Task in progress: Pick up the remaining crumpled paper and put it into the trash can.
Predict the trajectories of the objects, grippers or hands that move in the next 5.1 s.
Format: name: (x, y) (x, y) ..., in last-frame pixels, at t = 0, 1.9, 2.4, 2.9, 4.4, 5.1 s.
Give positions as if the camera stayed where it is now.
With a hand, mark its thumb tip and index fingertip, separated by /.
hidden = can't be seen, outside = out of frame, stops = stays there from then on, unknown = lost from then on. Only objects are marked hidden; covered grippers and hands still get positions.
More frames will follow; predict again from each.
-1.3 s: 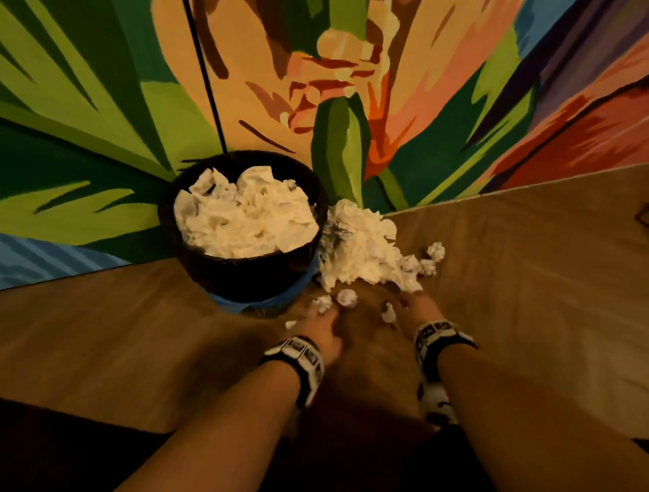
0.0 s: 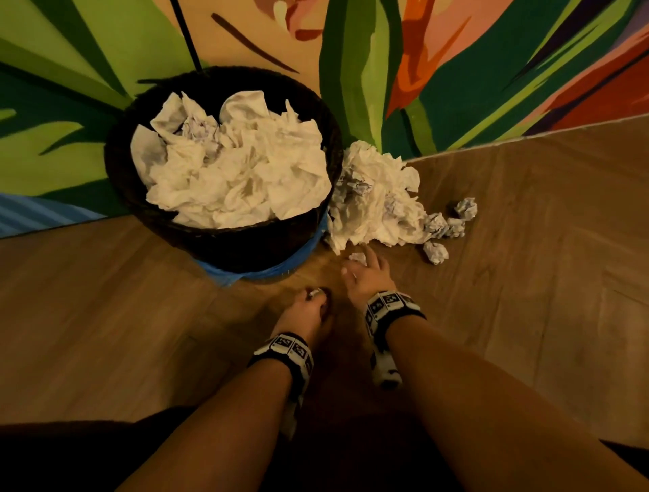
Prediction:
left hand: (331, 317)/(325, 296) (221, 200)/(242, 183) (246, 192)/(234, 210) (240, 181)/(239, 203) (349, 258)/(341, 244) (355, 304)/(361, 305)
right hand: (346, 269)/(343, 265) (280, 179)/(267, 161) (281, 180)/(308, 216) (290, 181)/(305, 211) (413, 279)/(414, 270) (371, 229)/(370, 231)

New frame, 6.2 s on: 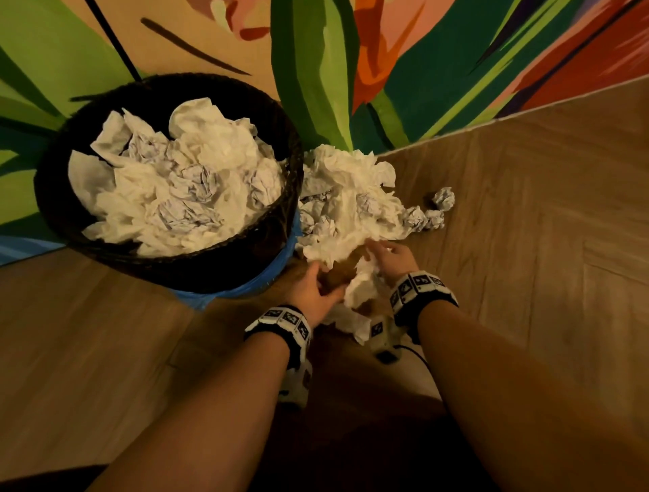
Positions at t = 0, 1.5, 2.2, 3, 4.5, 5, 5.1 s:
crumpled white tissue: (348, 323) (330, 42) (113, 134) hidden hidden hidden hidden
crumpled white tissue: (362, 283) (394, 110) (240, 171) hidden hidden hidden hidden
left hand: (344, 286)/(329, 268) (321, 30)/(344, 62) (172, 198)/(135, 180) (181, 205)/(166, 236) (352, 283)/(349, 273) (327, 283)/(326, 264) (323, 284)/(318, 270)
right hand: (364, 237)/(362, 251) (393, 27)/(376, 55) (215, 191)/(222, 161) (219, 203)/(264, 230) (385, 249)/(384, 256) (335, 231)/(332, 223) (339, 225)/(341, 220)

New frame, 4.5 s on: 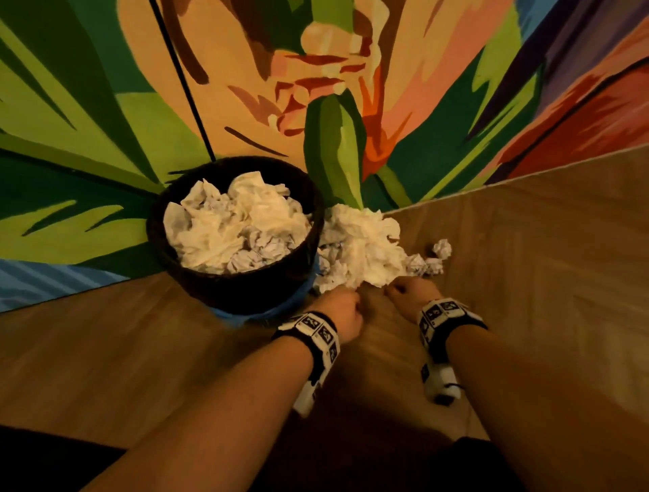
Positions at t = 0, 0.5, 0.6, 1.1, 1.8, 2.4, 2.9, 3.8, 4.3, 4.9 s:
small crumpled paper wad: hidden (335, 273) (335, 273) (335, 273) (349, 309) (329, 318) (330, 311) (327, 140) (166, 167) hidden
left hand: (359, 311)/(357, 304) (339, 317)/(338, 301) (335, 318)/(331, 306) (327, 308)/(339, 295) (342, 318)/(346, 301) (325, 321)/(334, 310) (336, 321)/(336, 308) (343, 160)/(332, 95) (187, 156)/(192, 163) (241, 256)/(231, 221)
right hand: (388, 286)/(387, 292) (347, 272)/(344, 266) (350, 267)/(352, 264) (397, 256)/(398, 260) (377, 309)/(369, 294) (367, 285)/(343, 263) (359, 241)/(363, 241) (341, 105)/(332, 139) (279, 106)/(280, 122) (261, 240)/(263, 235)

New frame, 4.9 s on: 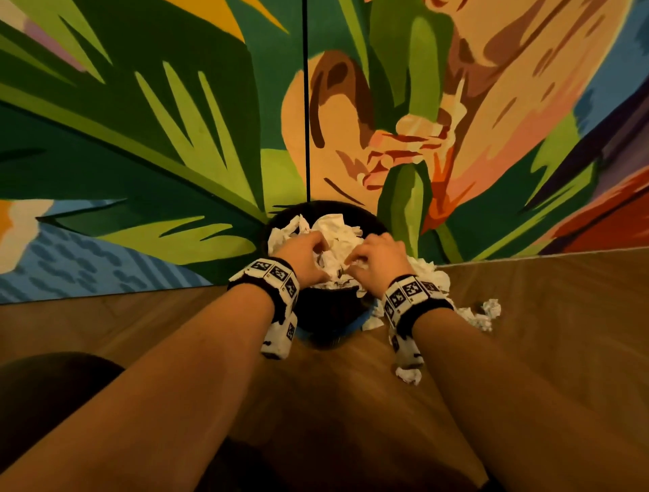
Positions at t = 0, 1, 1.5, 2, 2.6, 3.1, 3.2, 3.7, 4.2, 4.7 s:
white paper wad with a tail: (408, 374) (408, 374) (408, 374) (408, 374) (398, 358) (393, 331) (395, 335) (427, 333) (469, 270) (401, 204)
small white paper wad: hidden hidden hidden hidden hidden hidden hidden (384, 352) (434, 309) (359, 208)
left hand: (328, 277)/(324, 248) (327, 266)/(312, 279) (333, 225)/(333, 222) (434, 327)/(431, 327) (387, 345)/(378, 319) (390, 352)/(387, 339) (394, 347)/(388, 329) (393, 356)/(377, 346) (427, 313)/(449, 309) (358, 210)/(374, 203)
right hand: (344, 267)/(345, 264) (344, 264)/(358, 288) (379, 233)/(370, 247) (424, 323)/(421, 321) (403, 370)/(398, 343) (406, 338)/(396, 323) (403, 346)/(389, 323) (413, 328)/(412, 322) (448, 272)/(458, 266) (407, 205)/(405, 195)

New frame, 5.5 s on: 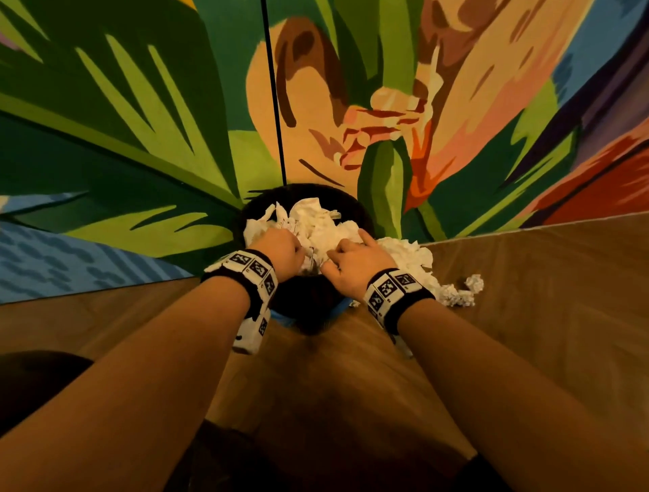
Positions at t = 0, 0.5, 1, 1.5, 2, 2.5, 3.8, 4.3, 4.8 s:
small white paper scrap: (357, 301) (357, 301) (357, 301) (357, 301) (359, 298) (371, 311) hidden hidden hidden
white tissue strip: hidden hidden hidden (401, 301) (401, 301) (396, 322) (455, 269) (389, 194) (351, 216)
left hand: (301, 247)/(287, 264) (303, 252)/(294, 268) (358, 207)/(352, 221) (387, 330)/(387, 323) (370, 320)/(364, 309) (376, 317)/(370, 325) (401, 288)/(430, 279) (344, 174)/(343, 179) (298, 251)/(295, 237)
right hand: (324, 258)/(328, 259) (329, 250)/(334, 253) (368, 234)/(357, 212) (439, 309)/(433, 303) (383, 321)/(379, 313) (401, 307)/(404, 312) (442, 270)/(449, 275) (397, 168)/(388, 183) (335, 246)/(319, 226)

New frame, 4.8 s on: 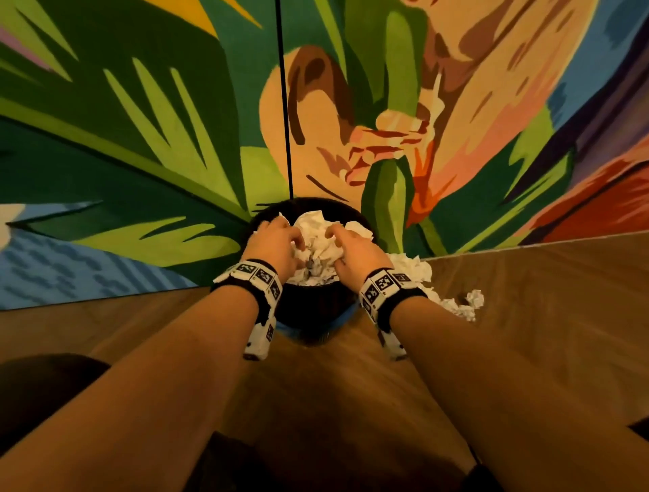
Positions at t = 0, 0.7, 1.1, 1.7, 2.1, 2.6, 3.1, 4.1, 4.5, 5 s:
folded white tissue piece: hidden hidden hidden hidden (391, 304) (391, 323) (395, 328) (403, 340) (398, 327) (440, 245)
small white tissue scrap: hidden hidden hidden hidden (427, 318) (420, 334) hidden hidden hidden (463, 229)
left hand: (304, 263)/(301, 250) (309, 266)/(302, 270) (322, 215)/(309, 235) (441, 282)/(426, 293) (397, 331)/(395, 318) (394, 333)/(394, 328) (412, 314)/(416, 312) (392, 336)/(400, 336) (398, 335)/(394, 328) (430, 248)/(445, 258)
right hand: (340, 259)/(325, 240) (325, 268)/(335, 284) (344, 242)/(340, 251) (438, 279)/(438, 293) (433, 331)/(430, 328) (421, 337)/(420, 332) (431, 329)/(430, 317) (431, 327)/(417, 314) (412, 314)/(412, 313) (448, 234)/(454, 242)

